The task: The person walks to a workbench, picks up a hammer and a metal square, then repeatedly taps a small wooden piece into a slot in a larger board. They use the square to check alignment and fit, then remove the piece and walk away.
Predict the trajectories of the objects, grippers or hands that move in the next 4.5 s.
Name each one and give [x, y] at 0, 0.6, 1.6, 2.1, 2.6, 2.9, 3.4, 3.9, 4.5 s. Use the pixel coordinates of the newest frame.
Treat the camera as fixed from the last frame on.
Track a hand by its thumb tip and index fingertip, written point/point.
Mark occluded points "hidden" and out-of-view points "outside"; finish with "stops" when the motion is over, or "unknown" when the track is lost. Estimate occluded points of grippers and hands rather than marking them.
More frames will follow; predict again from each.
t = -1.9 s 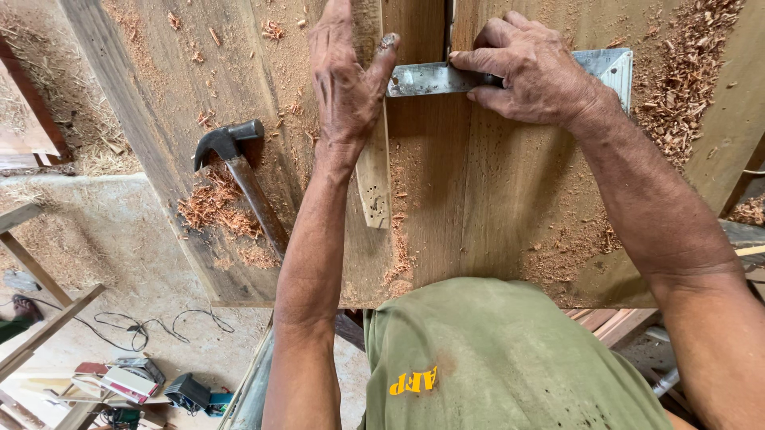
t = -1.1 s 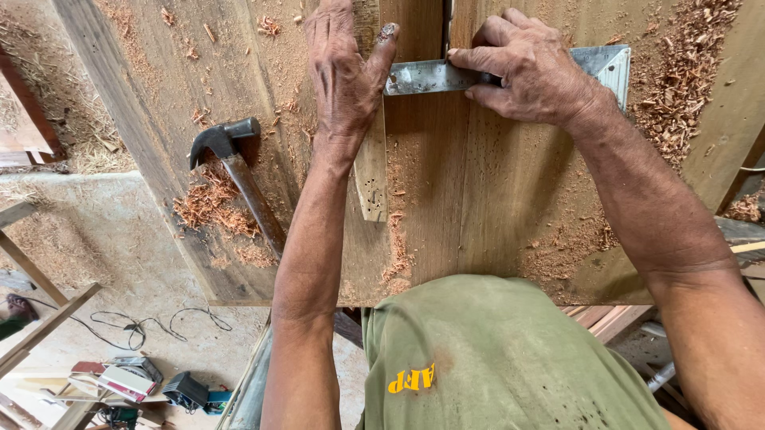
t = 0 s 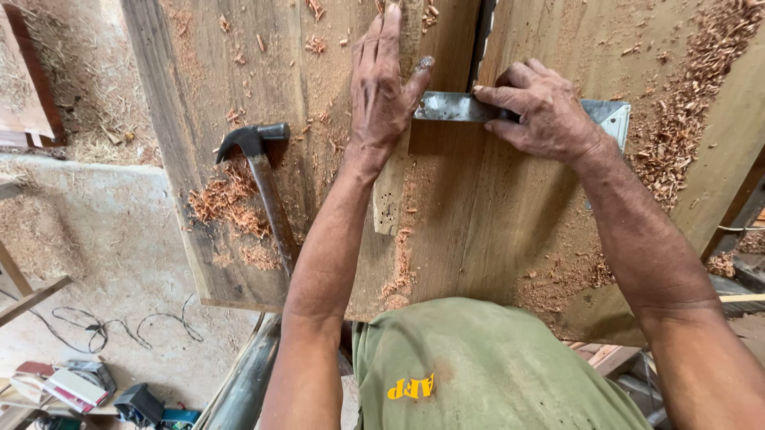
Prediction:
metal try square: [532, 113] [534, 114] [539, 115] [540, 117] [538, 117] [537, 116] [536, 116] outside outside
left hand: [432, 56]/outside [432, 56]/[394, 4] [431, 61]/[391, 9] [426, 64]/[391, 13] [426, 66]/[389, 17] [424, 68]/[388, 18] [424, 66]/[390, 4] [422, 72]/[390, 10] [418, 71]/[389, 13]
right hand: [487, 127]/[472, 95] [492, 130]/[477, 98] [487, 133]/[477, 101] [488, 135]/[477, 103] [488, 135]/[478, 101] [488, 135]/[478, 101] [490, 135]/[477, 103] [555, 27]/outside outside

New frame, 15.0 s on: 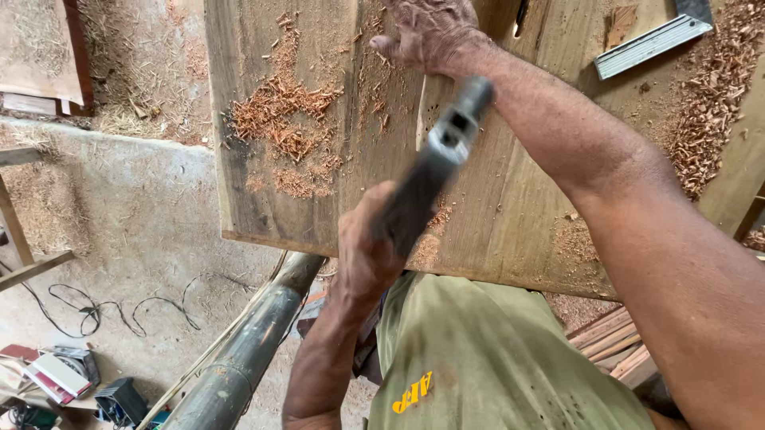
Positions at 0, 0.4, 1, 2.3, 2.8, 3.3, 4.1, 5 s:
claw hammer with wooden handle: [421, 185] [418, 164] outside hidden hidden [334, 99] [339, 117] [340, 122]
metal try square: [686, 14] [686, 14] [686, 14] [686, 14] [686, 14] [686, 14] [670, 82] [580, 100]
left hand: [425, 218]/[395, 186] [407, 179]/[388, 183] outside unknown

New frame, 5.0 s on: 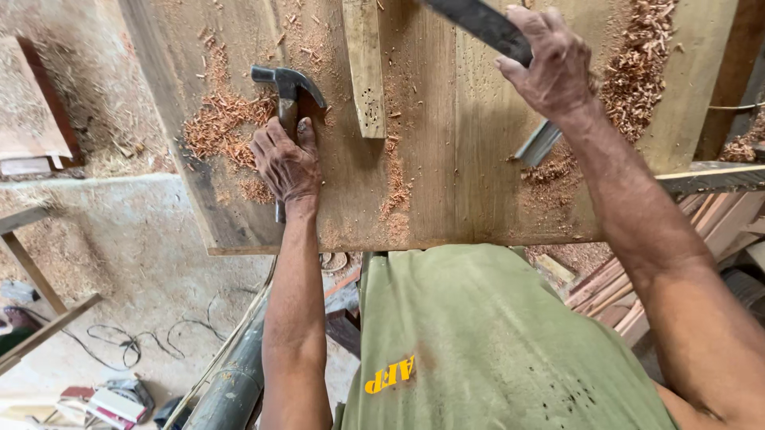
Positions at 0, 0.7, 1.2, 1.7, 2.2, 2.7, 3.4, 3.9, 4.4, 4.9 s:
claw hammer with wooden handle: [287, 119] [288, 135] [289, 137] [291, 143] [293, 156] [292, 160] [292, 154] [294, 153] [293, 148] [288, 116]
metal try square: [516, 45] [497, 28] [495, 31] outside outside outside outside outside outside [532, 99]
left hand: [306, 116]/[275, 118] [307, 136]/[274, 133] [308, 139]/[276, 136] [309, 141]/[277, 138] [313, 151]/[280, 146] [312, 155]/[279, 150] [308, 145]/[277, 145] [306, 144]/[278, 146] [311, 142]/[277, 137] [303, 117]/[277, 114]
right hand: [498, 52]/outside [483, 23]/outside [482, 18]/outside outside outside outside outside outside outside [506, 89]/[511, 58]

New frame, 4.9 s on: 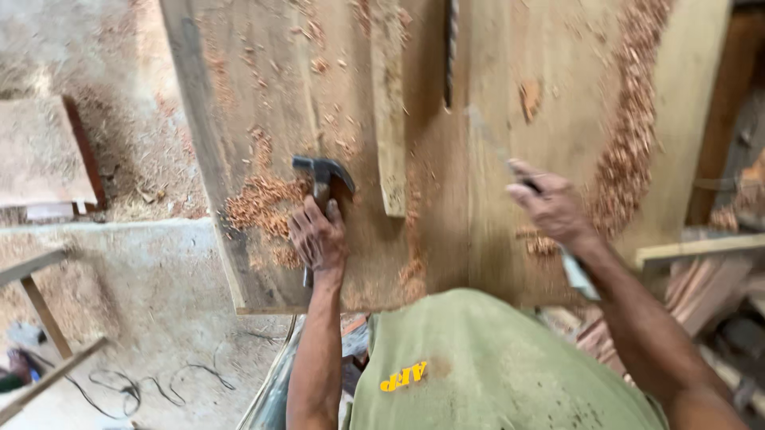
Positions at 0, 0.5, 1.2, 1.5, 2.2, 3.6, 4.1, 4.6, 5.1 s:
claw hammer with wooden handle: [319, 198] [315, 222] [289, 263] stops
metal try square: [532, 188] [514, 248] [448, 289] [338, 277] [323, 246] [304, 246] stops
left hand: [332, 198]/[309, 195] [326, 222]/[304, 219] [449, 313]/[451, 315] [363, 292]/[349, 290] [331, 263]/[301, 260] [364, 424]/[359, 418] outside/[321, 421] outside outside
right hand: [510, 185]/[513, 157] [492, 255]/[502, 221] [436, 297]/[436, 256] [440, 304]/[430, 278] [445, 312]/[442, 289] [458, 298]/[454, 290] [389, 333]/[383, 327] [375, 374]/[365, 365] outside

